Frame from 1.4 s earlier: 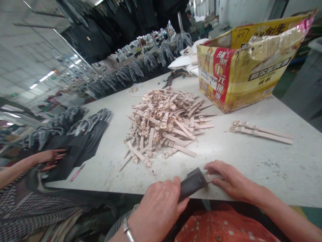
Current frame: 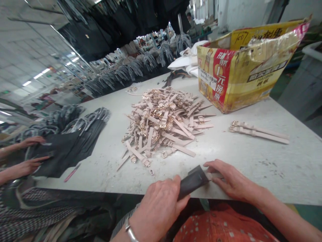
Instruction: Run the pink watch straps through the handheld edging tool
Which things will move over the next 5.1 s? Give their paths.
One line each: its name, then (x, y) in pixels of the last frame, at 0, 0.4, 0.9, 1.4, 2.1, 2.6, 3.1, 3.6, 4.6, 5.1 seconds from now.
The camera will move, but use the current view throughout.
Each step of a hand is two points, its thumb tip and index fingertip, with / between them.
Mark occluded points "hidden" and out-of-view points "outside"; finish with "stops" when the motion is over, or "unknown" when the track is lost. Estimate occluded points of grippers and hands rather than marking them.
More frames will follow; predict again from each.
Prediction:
black handheld edging tool: (191, 183) (195, 183) (182, 185) (178, 177) (189, 181) (187, 182) (181, 185) (189, 194) (165, 191) (167, 189)
pink buckled watch strap: (214, 176) (214, 175) (210, 177) (209, 167) (216, 184) (214, 183) (212, 182) (212, 192) (252, 141) (252, 141)
pink buckled watch strap: (179, 148) (179, 148) (179, 148) (179, 148) (179, 148) (179, 148) (179, 148) (179, 148) (175, 148) (204, 164)
pink buckled watch strap: (171, 151) (171, 151) (171, 151) (171, 151) (171, 151) (171, 151) (171, 151) (171, 151) (171, 151) (195, 170)
left hand: (185, 195)/(180, 189) (189, 195)/(184, 191) (175, 198)/(170, 191) (171, 188)/(167, 184) (184, 195)/(179, 195) (182, 197)/(177, 198) (174, 199)/(168, 202) (181, 212)/(175, 209) (160, 205)/(156, 209) (164, 203)/(159, 205)
right hand: (215, 178)/(205, 168) (215, 178)/(205, 167) (216, 181)/(205, 171) (212, 172)/(208, 165) (210, 173)/(206, 175) (210, 174)/(206, 184) (212, 172)/(207, 181) (206, 183)/(210, 199) (186, 153)/(184, 148) (221, 167)/(216, 163)

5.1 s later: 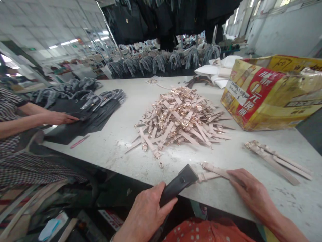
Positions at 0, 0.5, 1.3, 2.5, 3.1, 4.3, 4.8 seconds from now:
black handheld edging tool: (178, 185) (185, 180) (185, 185) (193, 189) (195, 188) stops
pink buckled watch strap: (220, 172) (229, 169) (216, 183) (222, 187) (222, 186) (229, 186) (231, 186)
pink buckled watch strap: (211, 175) (206, 158) stops
left hand: (173, 198)/(166, 198) (181, 192)/(174, 190) (180, 197)/(173, 197) (188, 203)/(180, 196) (189, 203)/(181, 195) (189, 201)/(182, 193) (190, 202)/(183, 195)
right hand: (234, 181)/(228, 175) (241, 175)/(236, 170) (210, 187)/(208, 184) (217, 190)/(212, 187) (224, 191)/(211, 187) (222, 190)/(223, 198) (222, 189)/(225, 195)

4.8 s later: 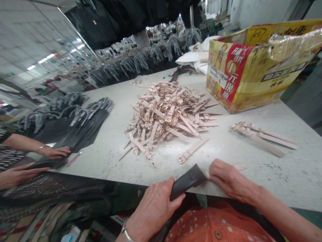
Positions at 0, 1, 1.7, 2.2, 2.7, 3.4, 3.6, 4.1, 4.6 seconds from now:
black handheld edging tool: (186, 182) (192, 181) (192, 180) (192, 177) (192, 179) (183, 184) (185, 188) (189, 193) (192, 186)
pink buckled watch strap: (213, 174) (217, 173) (217, 172) (218, 172) (217, 173) (217, 182) (217, 181) stops
left hand: (181, 196)/(175, 190) (188, 195)/(181, 189) (188, 192)/(181, 188) (185, 187)/(180, 183) (187, 192)/(180, 185) (178, 196)/(172, 194) (178, 202)/(173, 197) (181, 207)/(176, 203) (185, 198)/(180, 194)
right hand: (211, 177)/(215, 182) (208, 169)/(210, 173) (213, 162)/(209, 164) (217, 172)/(212, 171) (216, 172)/(213, 171) (218, 184)/(213, 186) (219, 184)/(217, 187) (216, 183)/(217, 184) (222, 186)/(216, 183)

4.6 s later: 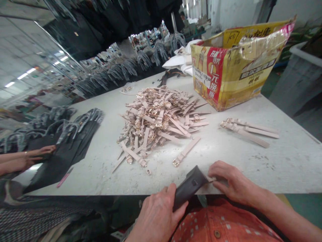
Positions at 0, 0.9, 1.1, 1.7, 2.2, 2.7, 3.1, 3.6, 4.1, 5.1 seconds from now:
black handheld edging tool: (188, 188) (182, 192) (191, 188) (168, 182) (162, 185) (172, 186) (172, 183) (171, 175) (175, 176) (179, 176)
pink buckled watch strap: (213, 178) (213, 177) (215, 176) (234, 138) (244, 146) stops
pink buckled watch strap: (186, 151) (186, 151) (186, 151) (186, 151) (182, 156) (191, 171) (193, 170) (194, 170) (197, 169) (200, 166)
left hand: (182, 202)/(177, 198) (176, 204)/(172, 201) (185, 202)/(180, 195) (160, 193)/(158, 194) (156, 196)/(151, 195) (167, 200)/(163, 196) (168, 197)/(162, 193) (168, 187)/(162, 184) (169, 188)/(163, 184) (175, 188)/(169, 182)
right hand: (217, 184)/(211, 181) (216, 182)/(207, 172) (215, 180)/(209, 177) (236, 141)/(235, 135) (186, 157)/(181, 156) (199, 173)/(192, 173) (201, 171)/(196, 170) (204, 171)/(198, 170) (203, 171)/(198, 170) (206, 171)/(195, 158)

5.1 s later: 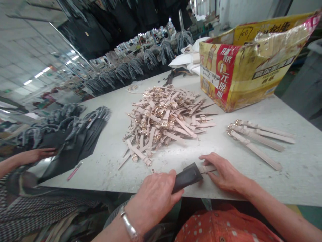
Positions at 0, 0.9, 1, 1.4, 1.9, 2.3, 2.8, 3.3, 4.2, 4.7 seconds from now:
black handheld edging tool: (186, 177) (189, 168) (186, 165) (174, 170) (180, 185) (193, 176) (195, 184) (189, 190) (190, 176) (194, 179)
pink buckled watch strap: (208, 169) (209, 167) (203, 170) (200, 172) (205, 176) (212, 174) (214, 174) (210, 174) (211, 174) (215, 172)
left hand: (181, 189)/(175, 182) (185, 180)/(177, 176) (182, 176)/(174, 173) (171, 181)/(163, 180) (174, 200)/(169, 194) (188, 191)/(180, 184) (189, 198)/(183, 193) (180, 206)/(176, 201) (183, 190)/(176, 184) (188, 192)/(182, 186)
right hand: (213, 174)/(202, 160) (212, 171)/(202, 160) (212, 170)/(202, 159) (209, 169)/(205, 170) (211, 178)/(211, 180) (211, 178)/(210, 174) (213, 178)/(207, 171) (215, 177)/(204, 165) (214, 175)/(204, 162) (215, 175)/(204, 161)

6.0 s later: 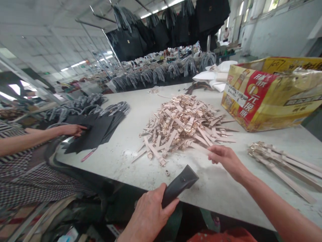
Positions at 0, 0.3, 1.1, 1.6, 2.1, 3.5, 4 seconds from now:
black handheld edging tool: (179, 186) (186, 188) (196, 185) (197, 183) (197, 185) (198, 186) (191, 182)
pink buckled watch strap: (202, 149) (227, 184) (224, 184) (224, 181) (223, 183) (225, 184) (223, 185)
left hand: (174, 199)/(167, 197) (181, 203)/(174, 201) (190, 198)/(183, 192) (192, 195)/(184, 190) (191, 197)/(183, 191) (192, 195)/(185, 190) (187, 192)/(180, 189)
right hand: (209, 156)/(206, 155) (244, 188)/(239, 186) (219, 184)/(216, 184) (219, 183)/(214, 183) (218, 180)/(218, 185) (221, 183)/(218, 183) (221, 184)/(223, 184)

